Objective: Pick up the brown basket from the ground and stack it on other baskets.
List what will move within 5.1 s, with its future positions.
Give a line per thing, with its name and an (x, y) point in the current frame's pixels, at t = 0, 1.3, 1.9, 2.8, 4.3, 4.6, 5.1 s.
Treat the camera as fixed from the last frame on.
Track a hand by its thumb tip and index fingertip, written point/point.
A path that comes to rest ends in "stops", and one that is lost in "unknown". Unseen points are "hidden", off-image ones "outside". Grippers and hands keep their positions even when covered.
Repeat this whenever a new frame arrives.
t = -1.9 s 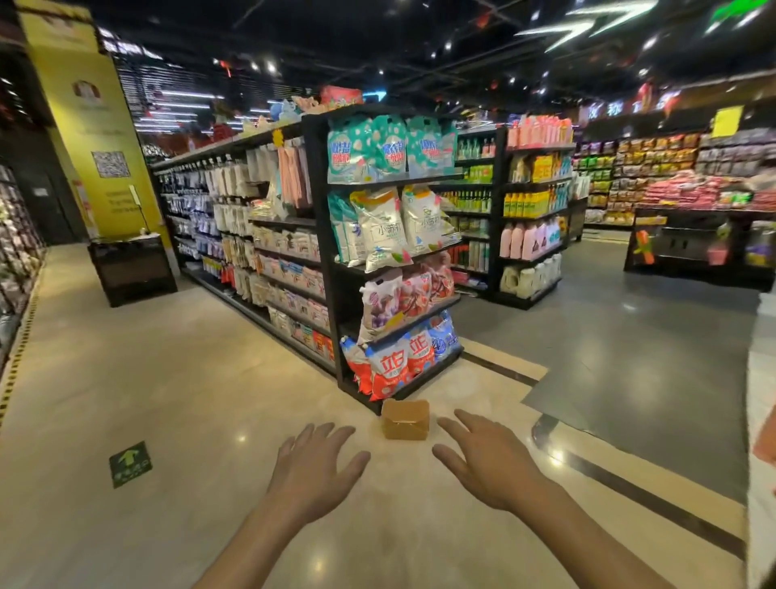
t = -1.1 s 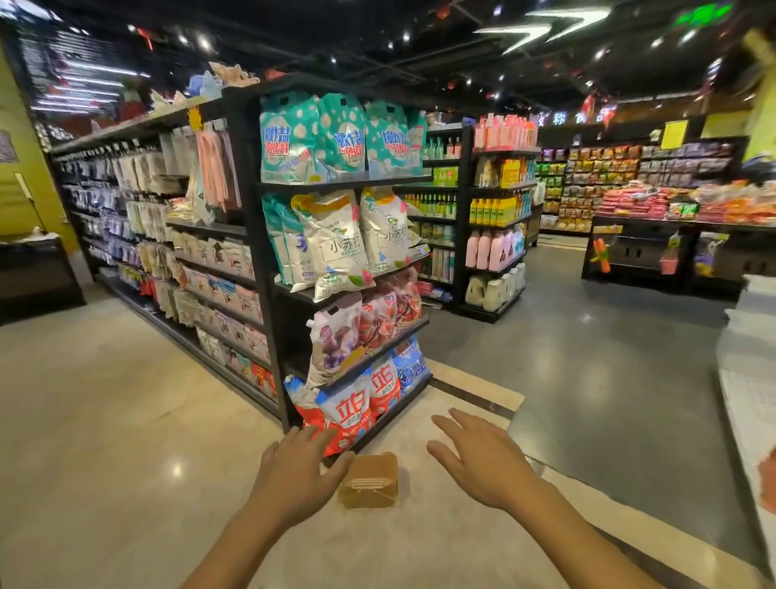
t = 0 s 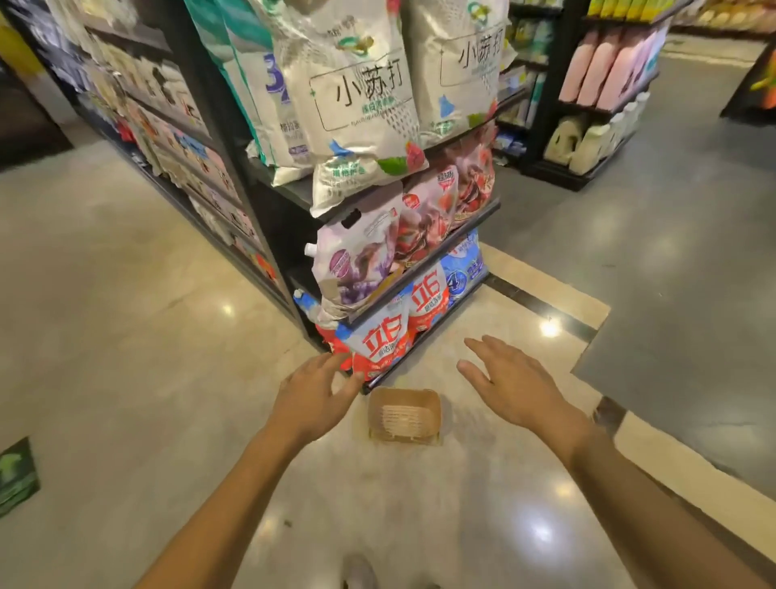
brown plastic basket: (404, 415) (404, 418) (450, 355) (658, 269) hidden hidden hidden
left hand: (362, 369)/(351, 354) (369, 400)/(382, 406) (397, 321)/(410, 332) (593, 174)/(594, 224) unknown
right hand: (461, 359)/(466, 337) (440, 403)/(429, 405) (507, 337)/(492, 339) outside/(767, 292) unknown

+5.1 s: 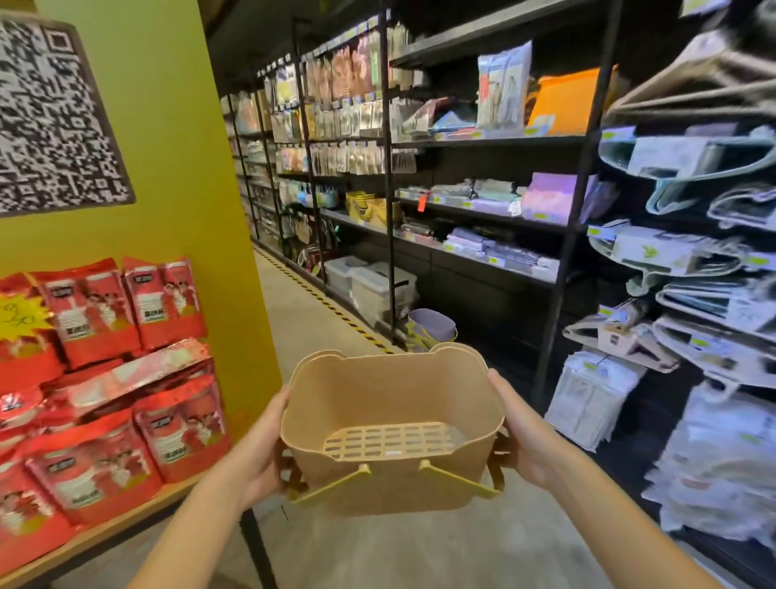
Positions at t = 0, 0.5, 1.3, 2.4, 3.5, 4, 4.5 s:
brown plastic basket: (393, 427) (415, 340) (413, 265) (424, 241) (432, 289) (433, 306) (431, 316)
left hand: (304, 387)/(333, 411) (355, 313)/(374, 336) (373, 248)/(383, 266) (403, 224)/(408, 235) (418, 274)/(423, 286) (419, 290)/(422, 298) (415, 301)/(415, 309)
right hand: (487, 371)/(474, 386) (474, 298)/(461, 317) (448, 239)/(443, 247) (454, 233)/(446, 241) (452, 287)/(449, 293) (454, 308)/(450, 309) (452, 311)/(456, 319)

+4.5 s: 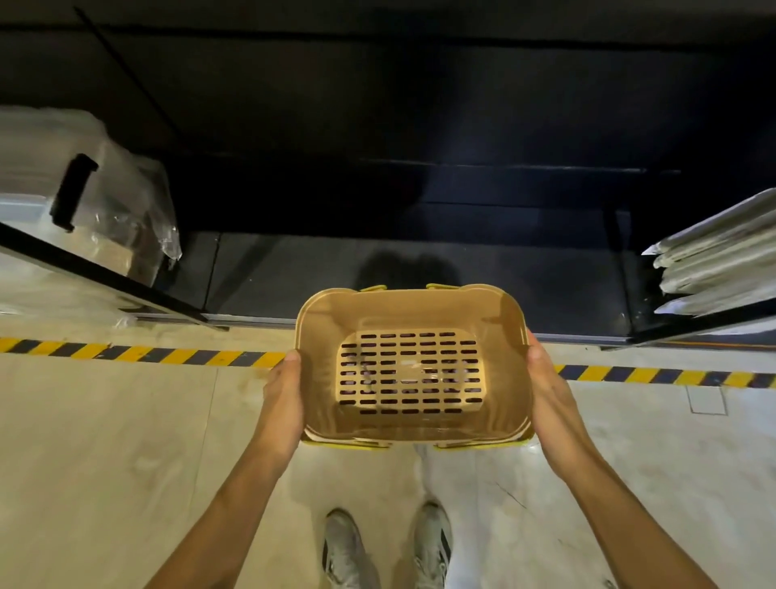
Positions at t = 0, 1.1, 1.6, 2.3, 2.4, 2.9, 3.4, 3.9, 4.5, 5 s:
brown plastic basket: (413, 366) (412, 374) (412, 374) (412, 374) (412, 374) (412, 374) (412, 374) (413, 360) (427, 339) (438, 244)
stack of purple and yellow baskets: (562, 545) (562, 545) (562, 545) (405, 412) (409, 414) (408, 411) (407, 409) (407, 415) (414, 409) (418, 346)
left hand: (289, 350)/(296, 349) (287, 387)/(280, 353) (321, 465)/(276, 403) (380, 441)/(338, 382) (381, 439)/(335, 389) (386, 421)/(336, 373) (385, 403)/(337, 360) (389, 420)/(337, 363) (388, 413)/(326, 348) (385, 343)/(321, 290)
right hand: (527, 331)/(518, 323) (526, 385)/(530, 352) (483, 474)/(533, 404) (430, 450)/(471, 387) (427, 444)/(473, 389) (424, 418)/(477, 375) (424, 414)/(472, 362) (427, 416)/(474, 365) (443, 405)/(500, 349) (443, 352)/(505, 298)

